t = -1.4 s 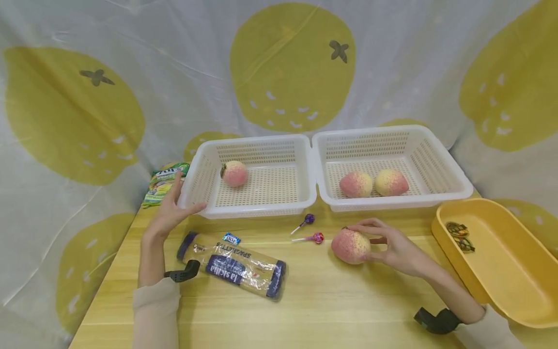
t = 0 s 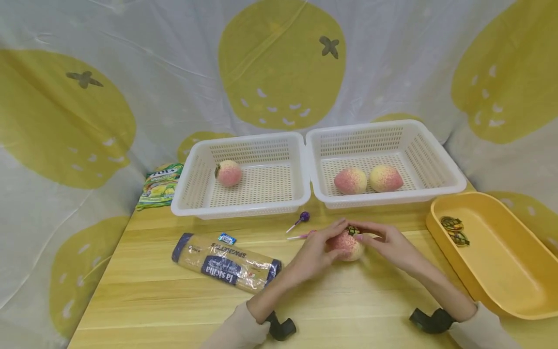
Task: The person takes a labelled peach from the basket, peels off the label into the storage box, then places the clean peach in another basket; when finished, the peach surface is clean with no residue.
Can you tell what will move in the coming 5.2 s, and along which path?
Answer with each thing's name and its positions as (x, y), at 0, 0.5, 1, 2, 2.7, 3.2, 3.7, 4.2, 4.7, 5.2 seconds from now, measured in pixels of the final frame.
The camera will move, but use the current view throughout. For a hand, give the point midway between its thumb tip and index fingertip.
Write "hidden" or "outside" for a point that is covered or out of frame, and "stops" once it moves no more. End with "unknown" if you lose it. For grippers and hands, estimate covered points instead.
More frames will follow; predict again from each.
pink and yellow peach: (347, 244) (347, 246) (349, 250) (349, 250) (350, 249) (349, 249) (349, 250) (349, 251) (350, 258) (329, 184)
black and gold fruit label: (352, 231) (355, 239) (359, 248) (410, 231) (479, 234) (477, 252) stops
left hand: (343, 237) (345, 240) (350, 244) (349, 246) (348, 245) (349, 244) (349, 245) (348, 247) (352, 254) (325, 178)
right hand: (348, 230) (351, 235) (354, 241) (407, 224) (471, 225) (470, 241) (473, 184) (440, 153) stops

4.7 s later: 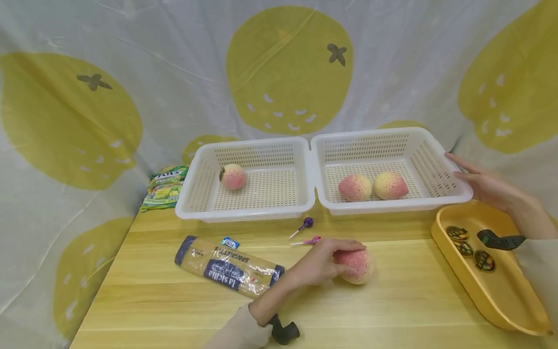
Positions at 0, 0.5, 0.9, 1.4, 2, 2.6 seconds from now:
pink and yellow peach: (354, 265) (334, 190) (336, 165) (337, 169) (337, 173) hidden
left hand: (356, 261) (330, 183) (335, 159) (338, 165) (334, 168) unknown

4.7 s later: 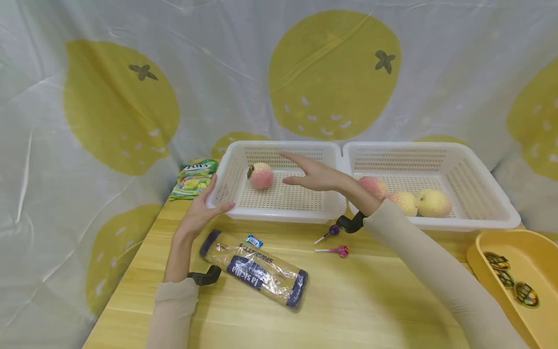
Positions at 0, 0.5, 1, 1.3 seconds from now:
right hand: (276, 166) (256, 168) (251, 173) unknown

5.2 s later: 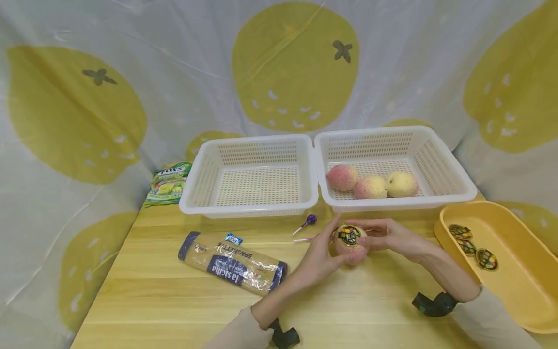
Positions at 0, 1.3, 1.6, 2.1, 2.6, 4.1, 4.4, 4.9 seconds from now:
black and gold fruit label: (350, 236) (358, 237) (362, 239) (428, 219) (478, 213) (463, 230) stops
left hand: (342, 234) (352, 238) stops
right hand: (348, 232) (357, 232) (363, 233) (429, 211) (474, 205) (477, 194) (452, 154) (445, 155)

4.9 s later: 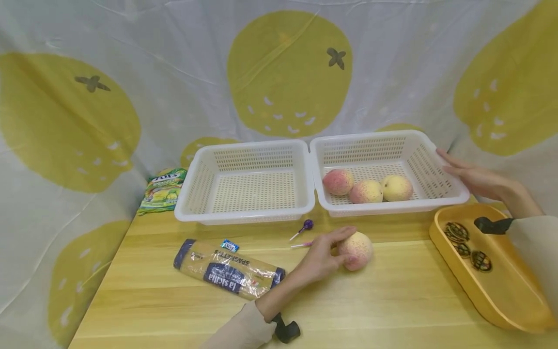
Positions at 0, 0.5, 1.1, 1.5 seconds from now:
pink and yellow peach: (356, 251) (361, 250) (329, 151) (338, 155)
left hand: (349, 244) (353, 241) (325, 142) (337, 147)

